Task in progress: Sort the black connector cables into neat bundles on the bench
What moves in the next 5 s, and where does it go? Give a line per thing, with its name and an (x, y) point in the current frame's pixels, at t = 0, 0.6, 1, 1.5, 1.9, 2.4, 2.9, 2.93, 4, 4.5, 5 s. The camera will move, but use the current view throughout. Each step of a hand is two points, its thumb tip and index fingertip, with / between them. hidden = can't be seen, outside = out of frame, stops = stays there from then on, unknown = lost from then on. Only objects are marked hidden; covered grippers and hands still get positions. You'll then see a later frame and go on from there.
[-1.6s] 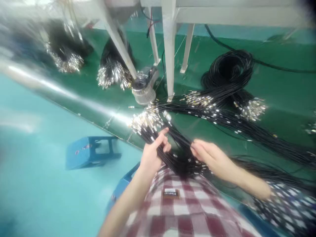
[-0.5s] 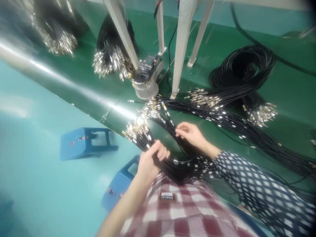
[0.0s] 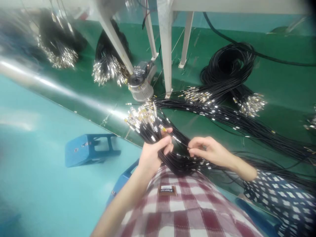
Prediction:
bundle of black connector cables: (156, 142) (153, 145) (152, 143) (151, 140) (152, 139) (152, 140) (151, 143) (151, 143) (150, 145) (152, 148) (153, 155)
single black connector cable: (184, 144) (182, 146) (173, 142) (176, 141) (179, 143) (179, 143) (180, 144) (180, 144) (182, 149) (186, 156) (186, 159)
left hand: (171, 138)/(171, 132) (167, 138)/(165, 138) (170, 140)/(169, 140) (167, 139)/(170, 137) (169, 137)/(167, 139) (169, 138)/(169, 139) (172, 140)/(170, 143) (172, 141)/(170, 143) (174, 143)/(172, 145) (177, 151)/(175, 151) (180, 156)/(176, 153)
right hand: (189, 150)/(191, 153) (188, 151)/(192, 155) (173, 144)/(173, 148) (177, 143)/(175, 148) (180, 144)/(178, 146) (177, 143)/(178, 149) (178, 144)/(179, 148) (178, 144)/(179, 150) (182, 151)/(182, 157) (186, 160)/(182, 164) (182, 160)/(181, 170)

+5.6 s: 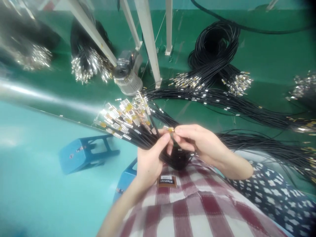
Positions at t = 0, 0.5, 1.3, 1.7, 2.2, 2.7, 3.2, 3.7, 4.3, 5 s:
bundle of black connector cables: (144, 138) (144, 136) (145, 136) (143, 137) (145, 135) (146, 133) (146, 134) (146, 131) (145, 129) (142, 124)
single black connector cable: (176, 137) (174, 135) (176, 136) (175, 137) (177, 134) (174, 133) (174, 125) (160, 128) (151, 130) (145, 127)
left hand: (170, 135)/(169, 134) (168, 131)/(165, 133) (169, 132)/(169, 135) (169, 133)/(169, 138) (166, 130)/(165, 136) (162, 124)/(161, 125) (151, 122)/(154, 117) (147, 118)/(150, 124) (143, 114)/(151, 119) (132, 118)/(152, 118)
right hand: (173, 130)/(178, 144) (171, 136)/(171, 148) (174, 134)/(176, 145) (175, 133)/(179, 145) (176, 137)/(173, 140) (178, 136)/(180, 142) (176, 130)/(181, 139) (166, 131)/(166, 130) (153, 130)/(152, 131) (146, 124)/(149, 127)

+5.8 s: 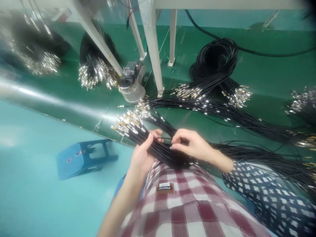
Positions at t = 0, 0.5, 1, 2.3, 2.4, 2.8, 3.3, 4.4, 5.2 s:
bundle of black connector cables: (151, 145) (149, 149) (146, 146) (151, 147) (148, 146) (145, 145) (143, 142) stops
single black connector cable: (167, 139) (173, 147) hidden hidden hidden hidden hidden hidden hidden
single black connector cable: hidden hidden hidden hidden hidden (167, 122) (167, 139) (162, 136) (163, 142)
left hand: (154, 134)/(156, 138) (148, 132)/(146, 145) (144, 132)/(143, 142) (143, 132)/(143, 138) (140, 131)/(140, 140) (141, 131)/(141, 137) (147, 130)/(147, 132) (146, 130)/(149, 128) (144, 130)/(147, 137)
right hand: (172, 145)/(173, 145) (184, 148)/(185, 150) (164, 128)/(167, 127) (157, 154)/(163, 158) (156, 136)/(163, 142) (166, 123)/(170, 126) (178, 143)/(185, 149) (164, 141)/(170, 149) (170, 146)/(177, 151)

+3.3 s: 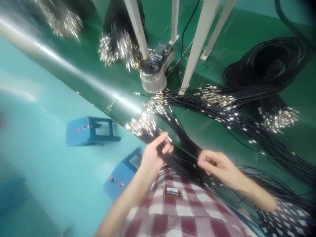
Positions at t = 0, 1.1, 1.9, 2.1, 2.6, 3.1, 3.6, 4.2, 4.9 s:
bundle of black connector cables: (159, 147) (157, 148) (156, 146) (157, 144) (156, 144) (156, 150) (157, 156) (155, 152) (157, 152)
single black connector cable: (188, 153) (182, 146) (180, 152) hidden hidden hidden hidden hidden hidden
single black connector cable: hidden hidden hidden (179, 124) (186, 112) (167, 147) (169, 152) hidden hidden
single black connector cable: hidden hidden hidden hidden hidden hidden hidden (171, 119) (193, 149)
left hand: (166, 135)/(166, 137) (166, 136)/(169, 133) (162, 133)/(163, 142) (165, 133)/(166, 141) (166, 140)/(167, 146) (171, 152)/(169, 157) (172, 158)/(172, 164) (164, 143)/(162, 149) (165, 142)/(168, 135)
right hand: (199, 161)/(205, 169) (184, 154)/(188, 164) (186, 159)/(191, 165) (179, 127)/(182, 130) (185, 124)/(187, 127) (179, 130)/(179, 132) (171, 135)/(171, 145) (171, 121)/(173, 124) (208, 165)/(209, 172)

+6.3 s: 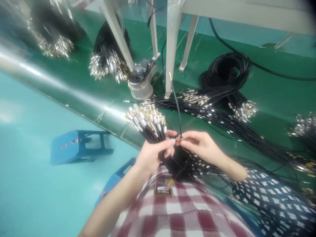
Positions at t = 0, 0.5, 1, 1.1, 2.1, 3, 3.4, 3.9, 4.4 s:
bundle of black connector cables: (158, 140) (156, 143) (155, 144) (156, 144) (173, 141) (173, 143) (172, 144) (173, 148) (173, 150)
single black connector cable: (180, 120) (174, 114) (176, 110) (171, 112) (191, 114) (191, 116) (196, 110) (202, 113) (208, 115)
left hand: (175, 141)/(175, 135) (172, 141)/(171, 133) (173, 141)/(173, 137) (173, 141)/(172, 142) (194, 145)/(188, 143) (196, 147)/(186, 148) (192, 147)/(183, 149) (193, 152)/(183, 153) (193, 157)/(182, 157)
right hand: (181, 143)/(178, 143) (179, 140)/(178, 139) (180, 135)/(180, 136) (179, 134)/(178, 135) (188, 137)/(190, 136) (192, 136)/(196, 141) (195, 126)/(191, 128) (211, 100)/(200, 102) (225, 89)/(212, 95)

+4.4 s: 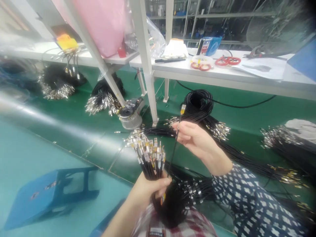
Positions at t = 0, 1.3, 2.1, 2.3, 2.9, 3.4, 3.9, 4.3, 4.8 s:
bundle of black connector cables: (155, 176) (151, 180) (140, 183) (139, 185) (137, 181) (138, 184) (140, 182) (141, 181) (142, 178)
single black connector cable: (176, 142) (160, 147) (166, 193) (167, 199) (167, 184) hidden hidden hidden hidden
single black connector cable: hidden hidden hidden hidden hidden hidden (166, 169) (179, 131) hidden
left hand: (171, 180)/(165, 182) (167, 178)/(163, 175) (156, 180)/(157, 177) (156, 180)/(155, 180) (151, 177)/(153, 167) (146, 168)/(148, 175) (146, 167)/(146, 180) (149, 170)/(148, 173) (150, 167)/(151, 172)
right hand: (177, 125)/(174, 128) (159, 148)/(161, 154) (171, 201)/(175, 207) (171, 207)/(176, 215) (170, 195)/(176, 205) (180, 176)/(173, 176) (168, 170)/(166, 170) (176, 154)/(172, 156) (196, 170)/(192, 168)

